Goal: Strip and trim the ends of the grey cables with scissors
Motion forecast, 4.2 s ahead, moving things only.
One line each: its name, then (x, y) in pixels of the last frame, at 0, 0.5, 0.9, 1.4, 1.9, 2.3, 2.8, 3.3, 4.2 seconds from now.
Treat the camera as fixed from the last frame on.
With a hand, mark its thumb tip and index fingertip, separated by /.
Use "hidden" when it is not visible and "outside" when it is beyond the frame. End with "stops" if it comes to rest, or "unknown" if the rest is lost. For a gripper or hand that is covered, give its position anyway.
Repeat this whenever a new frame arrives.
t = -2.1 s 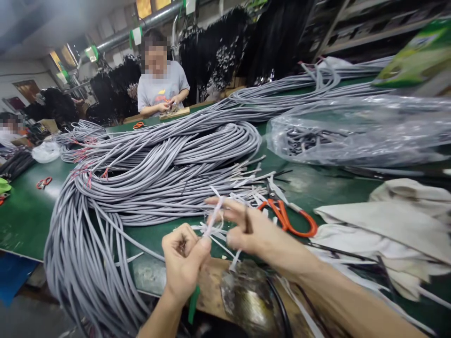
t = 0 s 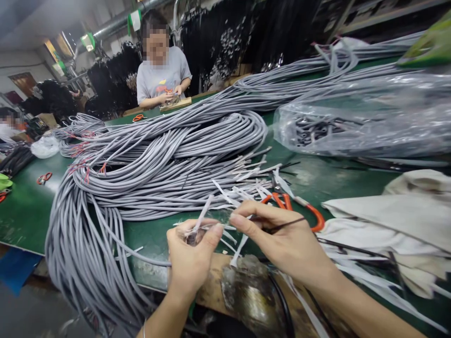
grey cable: (189, 240) (189, 240) (188, 242) (185, 247) (201, 260) (202, 247) (193, 248) (203, 242) (208, 249)
thin black sleeve tube: (288, 223) (272, 224) (276, 214) (266, 219) (256, 224) (248, 228) (243, 220) (239, 212) (235, 238)
left hand: (218, 223)/(219, 226) (217, 224)/(218, 228) (216, 226)/(218, 232) (206, 225)/(213, 228) (218, 242)/(225, 264) (221, 244)/(214, 228) (204, 232)/(197, 230) (211, 243)/(199, 231) (208, 223)/(212, 238)
right hand: (220, 215)/(232, 230) (217, 224)/(222, 231) (229, 206)/(226, 211) (221, 227)/(208, 225) (259, 191)/(250, 208) (212, 228)/(210, 221) (250, 182)/(246, 185) (212, 225)/(222, 232) (205, 232)/(208, 241)

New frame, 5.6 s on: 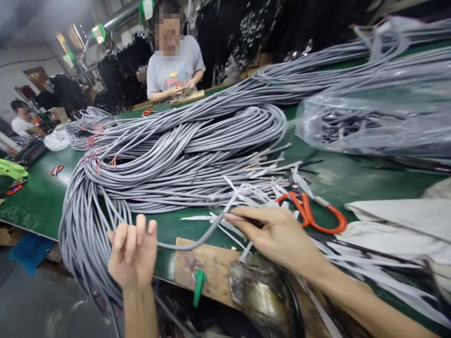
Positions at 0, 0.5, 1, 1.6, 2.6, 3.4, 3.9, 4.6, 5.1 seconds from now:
grey cable: (189, 247) (204, 255) (213, 246) (206, 232) (203, 231) (205, 230) (213, 237) (223, 232) (212, 241)
thin black sleeve tube: (255, 223) (258, 242) (260, 244) (284, 225) (281, 216) (276, 221) (273, 227) (268, 234) (269, 239)
left hand: (134, 226)/(145, 242) (195, 205)/(203, 215) (238, 247)/(216, 218) (216, 208)/(210, 221) (241, 216)/(236, 223) (239, 213)/(231, 222) (241, 232)/(214, 194) (238, 222)/(233, 210) (203, 210)/(204, 226)
right hand: (226, 220)/(222, 232) (230, 234)/(224, 250) (227, 236)/(222, 252) (247, 211)/(250, 229) (255, 211)/(244, 217) (246, 215)/(243, 227) (272, 212)/(263, 209) (231, 222)/(233, 238) (232, 228)/(231, 241)

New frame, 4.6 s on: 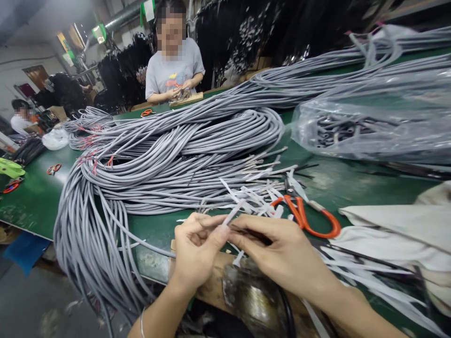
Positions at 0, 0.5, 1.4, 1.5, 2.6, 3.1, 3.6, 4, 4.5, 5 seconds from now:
grey cable: (215, 235) (205, 244) (213, 242) (213, 242) (197, 239) (228, 236) (211, 241) (242, 238) (217, 223) (230, 224)
thin black sleeve tube: (259, 238) (260, 242) (263, 234) (263, 234) (253, 224) (301, 194) (302, 213) (310, 220) (271, 216) (243, 213)
left hand: (229, 226)/(226, 213) (195, 212)/(197, 228) (222, 235)/(228, 229) (223, 236)/(231, 232) (198, 223)/(191, 225) (249, 230)/(247, 226) (185, 227)/(189, 232) (261, 233)/(265, 218) (231, 205)/(236, 215) (236, 211)/(246, 210)
right hand: (223, 225)/(225, 241) (224, 231)/(223, 244) (235, 224)/(227, 232) (232, 223)/(225, 231) (246, 208)/(229, 211) (253, 206)/(242, 217) (258, 197)/(258, 216) (260, 206)/(257, 220) (247, 216)/(238, 231) (241, 217)/(237, 236)

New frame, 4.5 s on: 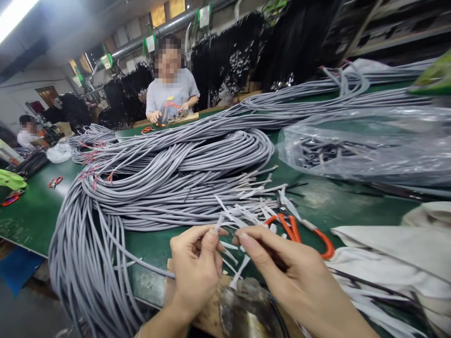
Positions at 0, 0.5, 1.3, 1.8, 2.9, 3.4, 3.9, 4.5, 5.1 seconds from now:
grey cable: (210, 242) (222, 244) (222, 241) (227, 254) (240, 270) (215, 253) (197, 248) (208, 251) (228, 264)
orange-handled scissors: (295, 229) (295, 229) (295, 229) (295, 229) (295, 229) (295, 229) (272, 239) (228, 257) (242, 241)
thin black sleeve tube: (258, 237) (233, 233) (232, 233) hidden hidden hidden (202, 222) hidden hidden
left hand: (221, 225)/(229, 234) (226, 231)/(238, 230) (228, 229)/(241, 232) (244, 241)/(250, 248) (255, 268)/(264, 276) (234, 250)/(237, 237) (212, 242)/(209, 230) (225, 246)/(223, 234) (226, 265)/(235, 282)
right hand: (237, 236)/(231, 252) (231, 237)/(229, 257) (229, 237)/(227, 255) (260, 240)/(246, 233) (291, 275)/(295, 291) (276, 245)/(283, 252) unknown

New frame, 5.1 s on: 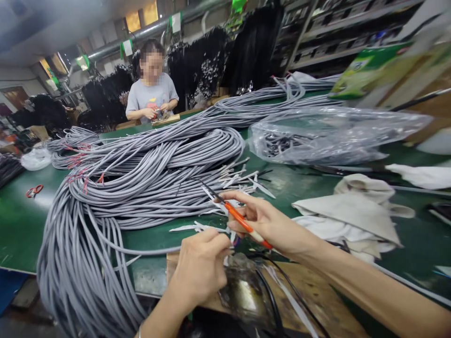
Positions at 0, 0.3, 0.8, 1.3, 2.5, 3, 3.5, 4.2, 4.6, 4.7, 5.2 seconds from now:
grey cable: (222, 244) (215, 254) (210, 247) (211, 249) (200, 230) (202, 231) (205, 234) (205, 234) (204, 238) (202, 236) (186, 244)
orange-handled scissors: (236, 216) (250, 217) (253, 211) (263, 254) (248, 223) (259, 222) (250, 220) (245, 250) (245, 254) (247, 252) (277, 206)
thin black sleeve tube: hidden hidden hidden hidden (213, 211) (219, 209) (219, 209) (224, 212) hidden hidden hidden
left hand: (220, 246)/(230, 259) (228, 251)/(237, 244) (218, 247)/(236, 261) (226, 254)/(240, 272) (199, 216)/(204, 221) (216, 222)/(209, 224) (213, 234)/(211, 225) (209, 242)/(227, 257) (204, 240)/(215, 260) (206, 234)/(208, 246) (208, 229)/(210, 236)
right hand: (223, 224)/(212, 200) (229, 221)/(217, 205) (228, 215)/(231, 193) (238, 254)/(218, 242) (211, 222)/(214, 204) (220, 216)/(224, 203) (214, 218)/(219, 209) (222, 233)/(212, 230) (223, 236)/(215, 243) (229, 234)/(216, 239) (274, 199)/(265, 197)

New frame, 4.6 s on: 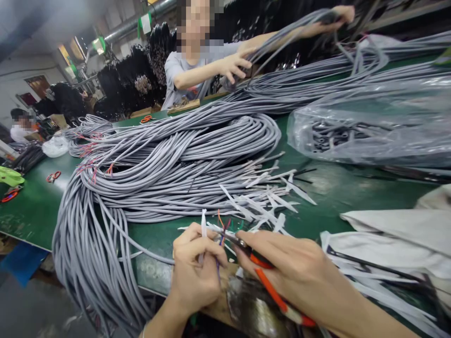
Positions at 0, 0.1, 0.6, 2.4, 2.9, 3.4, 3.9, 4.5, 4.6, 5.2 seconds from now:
grey cable: (215, 244) (212, 241) (194, 246) (169, 255) (140, 317) hidden hidden hidden hidden hidden
orange-handled scissors: (266, 272) (269, 273) (315, 213) (326, 230) stops
grey cable: hidden hidden hidden hidden hidden hidden (163, 227) (66, 186) (194, 143) (251, 210)
thin black sleeve tube: hidden hidden hidden hidden hidden hidden hidden hidden (313, 168) (376, 198)
left hand: (215, 246)/(225, 270) (218, 240)/(219, 253) (221, 233)/(222, 241) (178, 227)/(182, 243) (148, 329)/outside (145, 276)/(151, 273) (151, 216)/(147, 222) (24, 109)/(52, 123) (193, 143)/(194, 159) (262, 207)/(269, 207)
right hand: (238, 245)/(228, 250) (246, 245)/(230, 248) (313, 205)/(299, 200) (227, 221)/(224, 223) (206, 233)/(205, 221) (248, 223)/(247, 228) (219, 205)/(213, 202) (275, 165)/(259, 175) (283, 169)/(262, 179) (295, 182)/(280, 197)

